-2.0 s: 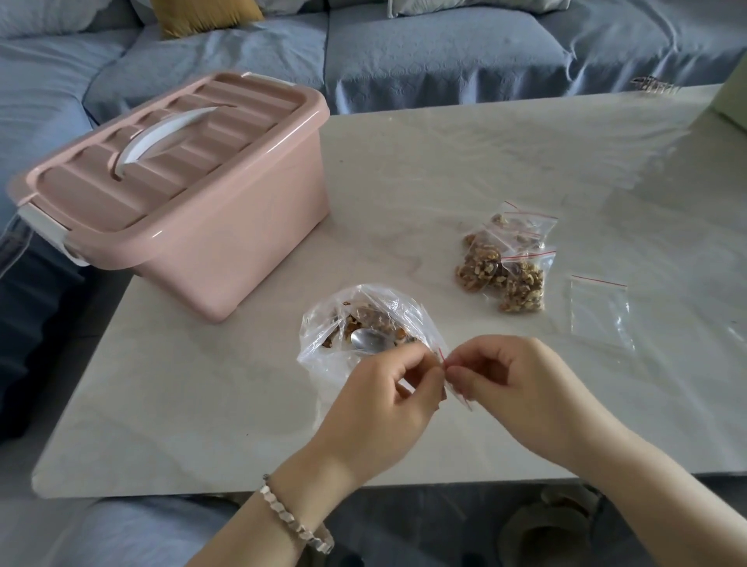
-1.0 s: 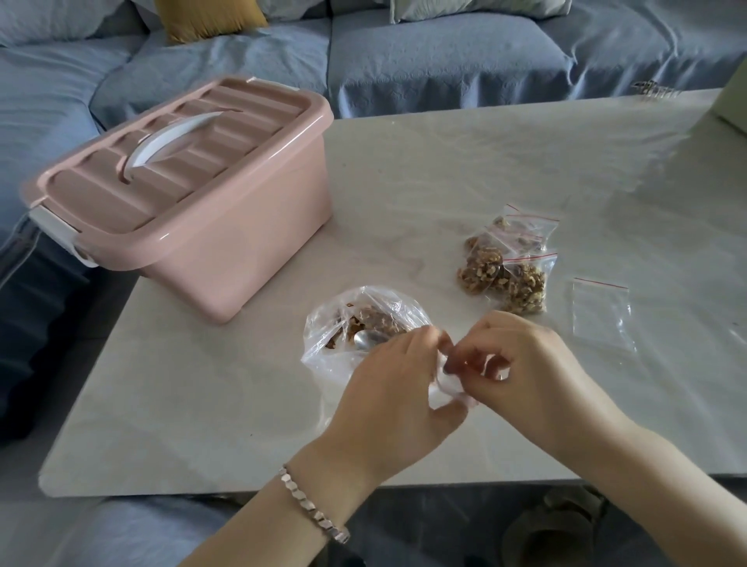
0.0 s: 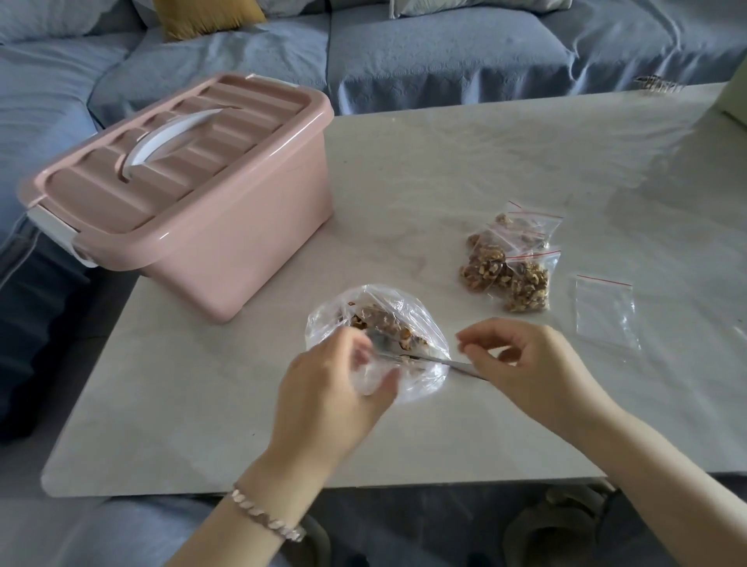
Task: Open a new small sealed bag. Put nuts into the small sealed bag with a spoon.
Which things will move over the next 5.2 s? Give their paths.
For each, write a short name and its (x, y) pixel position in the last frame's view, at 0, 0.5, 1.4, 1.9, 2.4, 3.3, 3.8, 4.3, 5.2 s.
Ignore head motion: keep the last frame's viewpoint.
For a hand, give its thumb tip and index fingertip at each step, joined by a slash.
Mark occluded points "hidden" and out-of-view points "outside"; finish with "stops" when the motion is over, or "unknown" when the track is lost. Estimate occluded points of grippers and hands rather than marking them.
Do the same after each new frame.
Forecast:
metal spoon: (437, 360) (427, 359) (430, 310) (463, 317) (426, 340) (452, 337) (455, 364) (477, 340) (422, 306)
large clear plastic bag of nuts: (381, 339) (377, 346) (364, 342) (384, 345) (382, 354) (406, 343) (417, 356) stops
small zip bag with red seal: (369, 372) (325, 387) (292, 360) (319, 395) (366, 308) (360, 331) (367, 346) (346, 306) (378, 347)
left hand: (402, 368)/(373, 356) (342, 394)/(325, 384) (293, 376)/(285, 359) (311, 402)/(307, 380) (384, 325)/(363, 296) (366, 308)/(354, 299) (381, 325)/(364, 317) (398, 307)/(357, 262) (407, 348)/(375, 324)
right hand: (465, 346)/(450, 341) (474, 381)/(483, 379) (467, 285)/(459, 292) (495, 308)/(481, 302) (462, 334)/(443, 327) (496, 353)/(475, 344) (503, 372)/(478, 373) (547, 342)/(518, 344) (454, 273)/(440, 298)

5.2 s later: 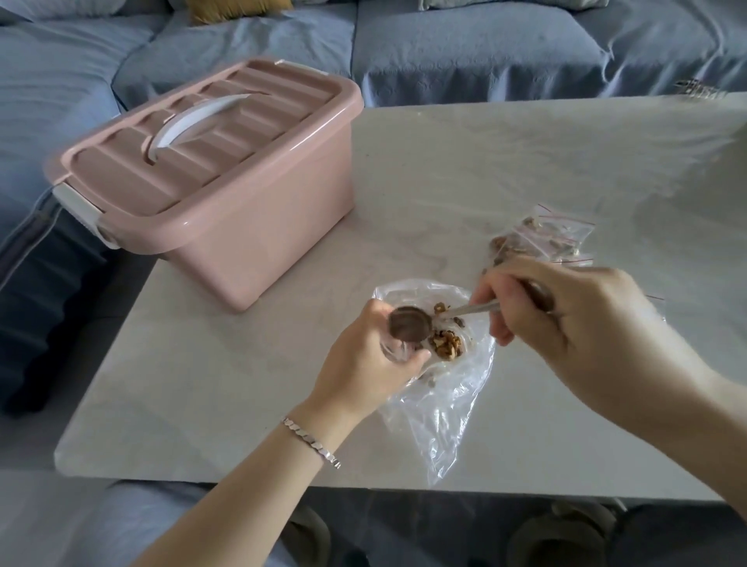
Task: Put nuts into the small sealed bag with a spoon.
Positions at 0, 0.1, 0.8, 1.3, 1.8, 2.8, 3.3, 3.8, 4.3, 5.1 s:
metal spoon: (460, 311) (490, 297) (516, 366) (471, 384) (481, 374) (455, 304) (517, 346) (468, 363) (505, 360) (465, 317)
small zip bag with red seal: (399, 348) (383, 341) (381, 356) (393, 360) (359, 357) (407, 346) (359, 346) (379, 353) (347, 318) (409, 356)
left hand: (429, 351)/(398, 325) (414, 340)/(386, 322) (411, 344)/(389, 340) (428, 348)/(406, 338) (383, 346)/(370, 337) (445, 349)/(415, 332) (386, 330)/(367, 325) (404, 325)/(389, 325) (385, 313)/(361, 298) (444, 359)/(413, 337)
right hand: (498, 279)/(479, 304) (562, 261)/(527, 294) (567, 393)/(532, 389) (519, 397)/(489, 401) (545, 384)/(515, 388) (484, 252)/(472, 302) (593, 345)/(549, 358) (514, 364)/(488, 378) (583, 364)/(550, 374) (502, 260)/(488, 312)

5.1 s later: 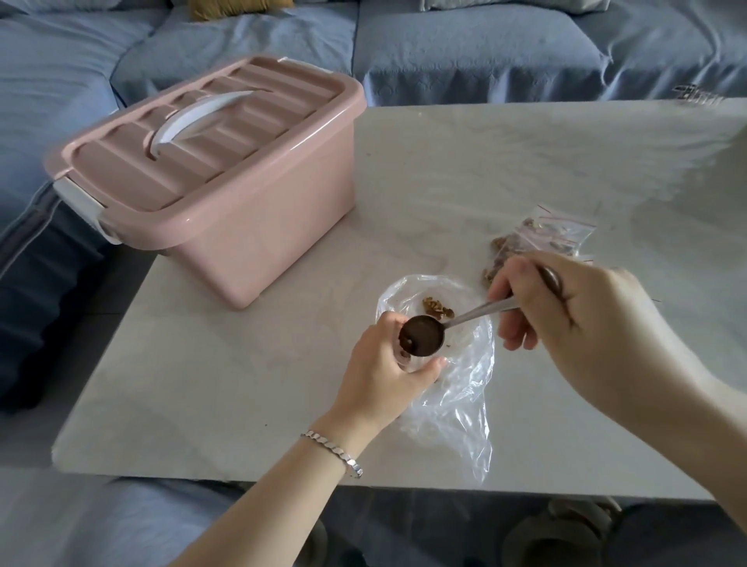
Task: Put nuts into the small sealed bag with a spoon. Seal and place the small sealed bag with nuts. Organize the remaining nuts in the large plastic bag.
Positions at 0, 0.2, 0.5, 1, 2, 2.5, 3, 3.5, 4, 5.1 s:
metal spoon: (470, 314) (471, 322) (537, 305) (496, 370) (487, 368) (487, 368) (489, 369) (493, 287) (479, 267) (511, 214)
large clear plastic bag of nuts: (448, 371) (448, 371) (448, 371) (448, 371) (437, 365) (437, 362) (434, 360) (411, 346) (421, 322) (420, 318)
small zip bag with red seal: (411, 354) (403, 352) (371, 343) (418, 336) (551, 278) (539, 283) stops
left hand: (445, 357)/(415, 336) (440, 354)/(411, 329) (406, 335)/(382, 323) (449, 343)/(417, 323) (413, 334)/(395, 296) (424, 341)/(374, 311) (393, 330)/(376, 339) (396, 359)/(350, 373) (379, 361)/(352, 303) (313, 325)/(332, 309)
right hand: (507, 258)/(492, 310) (519, 288)/(498, 324) (634, 268)/(588, 304) (531, 382)/(535, 373) (548, 277)/(549, 280) (527, 373)/(524, 344) (516, 388)/(519, 384) (494, 314)/(509, 294) (491, 300)/(504, 318) (475, 277)/(535, 271)

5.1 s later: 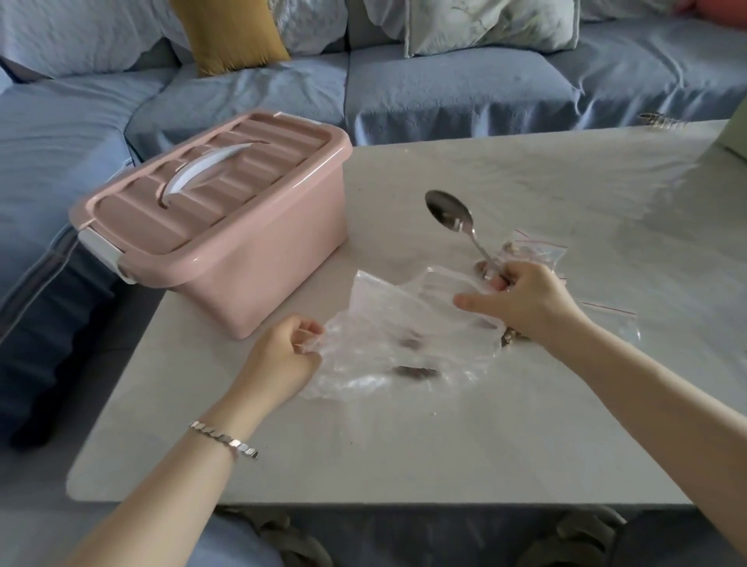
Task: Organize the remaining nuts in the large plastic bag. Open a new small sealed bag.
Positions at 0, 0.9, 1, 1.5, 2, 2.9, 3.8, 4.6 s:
metal spoon: (476, 242) (528, 205) (529, 204) (472, 264) (406, 305) (484, 299) (468, 358) (468, 358)
large clear plastic bag of nuts: (405, 339) (420, 302) (423, 304) (435, 347) (391, 372) (421, 351) (444, 352) (420, 348)
small zip bag with red seal: (615, 323) (615, 323) (615, 323) (615, 323) (615, 323) (615, 323) (615, 323) (504, 336)
left hand: (308, 350)/(324, 334) (307, 291)/(319, 293) (306, 286)/(318, 286) (409, 308)/(414, 275) (362, 429)/(394, 413) (374, 387)/(413, 352) (423, 382)/(422, 368) (527, 337)/(508, 340)
right hand: (452, 298)/(504, 291) (513, 290)/(545, 275) (513, 290)/(545, 275) (476, 341)/(496, 325) (403, 372)/(445, 343) (495, 320)/(498, 343) (569, 360)/(567, 349) (513, 368)/(529, 340)

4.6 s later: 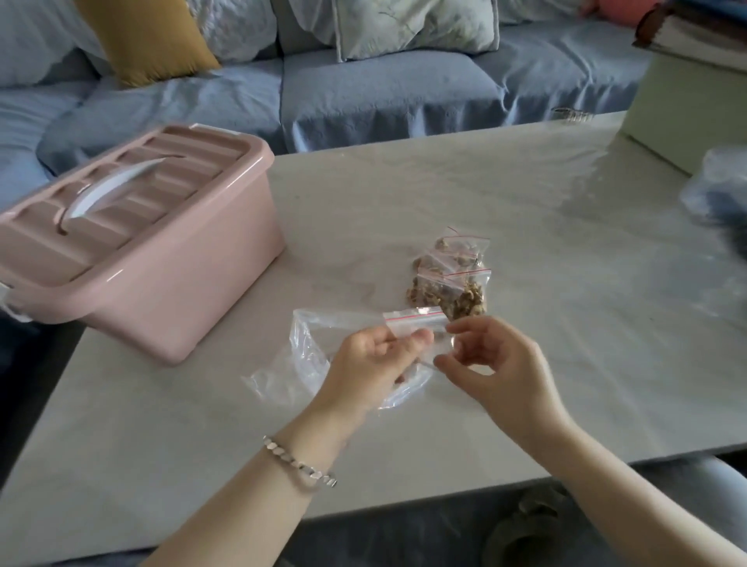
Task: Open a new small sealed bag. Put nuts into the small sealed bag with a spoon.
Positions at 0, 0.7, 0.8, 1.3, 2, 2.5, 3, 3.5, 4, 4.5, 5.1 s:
metal spoon: (388, 358) (388, 358) (388, 358) (388, 358) (388, 358) (388, 358) (388, 358) (388, 358) (431, 352) (407, 360) (395, 389)
large clear plastic bag of nuts: (321, 357) (321, 357) (321, 357) (321, 357) (321, 357) (321, 357) (321, 357) (321, 357) (321, 357) (335, 358) (341, 368)
small zip bag with red seal: (420, 332) (372, 376) (367, 372) (359, 371) (378, 411) (380, 418) (371, 434) (342, 409) (288, 392) (306, 388) (300, 379)
left hand: (439, 331)/(428, 335) (363, 378)/(378, 377) (357, 360)/(350, 330) (376, 375)/(392, 383) (370, 392)/(391, 416) (364, 417)/(369, 453) (411, 457)/(379, 353) (374, 405)/(343, 387) (313, 390)/(284, 371) (336, 383)/(315, 365) (335, 383)/(312, 369)
right hand: (433, 362)/(442, 334) (372, 377)/(366, 375) (382, 365)/(379, 352) (369, 387)/(394, 382) (381, 410)/(386, 388) (392, 404)/(403, 398) (365, 419)/(342, 404) (392, 396)/(379, 381) (468, 362)/(471, 366) (434, 367)/(432, 380) (419, 396)/(405, 396)

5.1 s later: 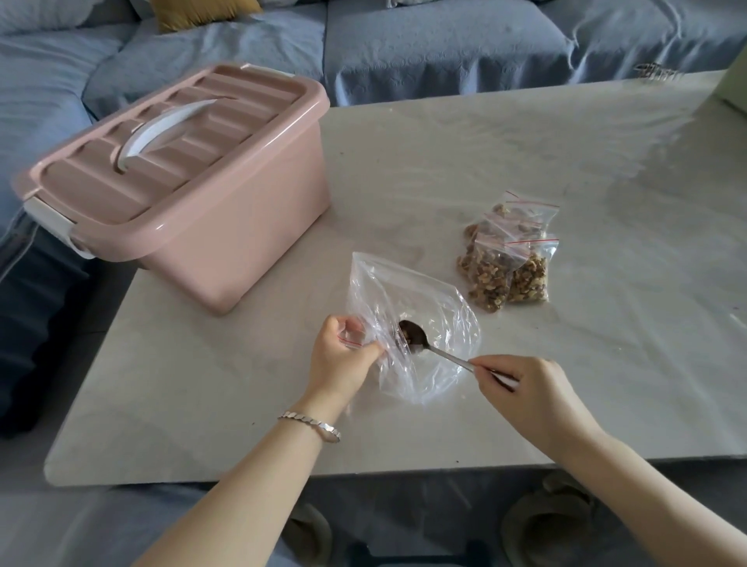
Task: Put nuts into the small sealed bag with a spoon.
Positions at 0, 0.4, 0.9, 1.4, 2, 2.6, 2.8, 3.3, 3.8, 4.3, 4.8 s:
metal spoon: (453, 358) (454, 358) (458, 349) (433, 368) (439, 377) (484, 342) (493, 313) (406, 304) (467, 319) (429, 370) (451, 383)
large clear plastic bag of nuts: (412, 330) (398, 336) (395, 338) (393, 328) (395, 325) (396, 334) (396, 334) (396, 334) (396, 334) (397, 331) (401, 325)
small zip bag with red seal: (354, 339) (330, 346) (325, 349) (337, 367) (339, 366) (373, 334) (365, 344) (371, 350) (308, 355) (343, 396) (356, 369)
left hand: (385, 347)/(364, 330) (346, 340)/(333, 329) (340, 340)/(329, 333) (331, 345)/(328, 334) (341, 337)/(333, 327) (399, 338)/(379, 320) (387, 347)/(365, 335) (400, 347)/(365, 330) (333, 341)/(311, 341) (356, 375)/(343, 364) (362, 347)/(346, 336)
right hand: (478, 368)/(462, 366) (488, 361)/(468, 367) (501, 350)/(481, 360) (453, 393)/(448, 397) (467, 387)/(451, 385) (533, 329)/(506, 343) (546, 284)/(520, 308) (423, 249)/(414, 291) (510, 282)/(483, 312) (470, 375)/(445, 369) (490, 377)/(463, 386)

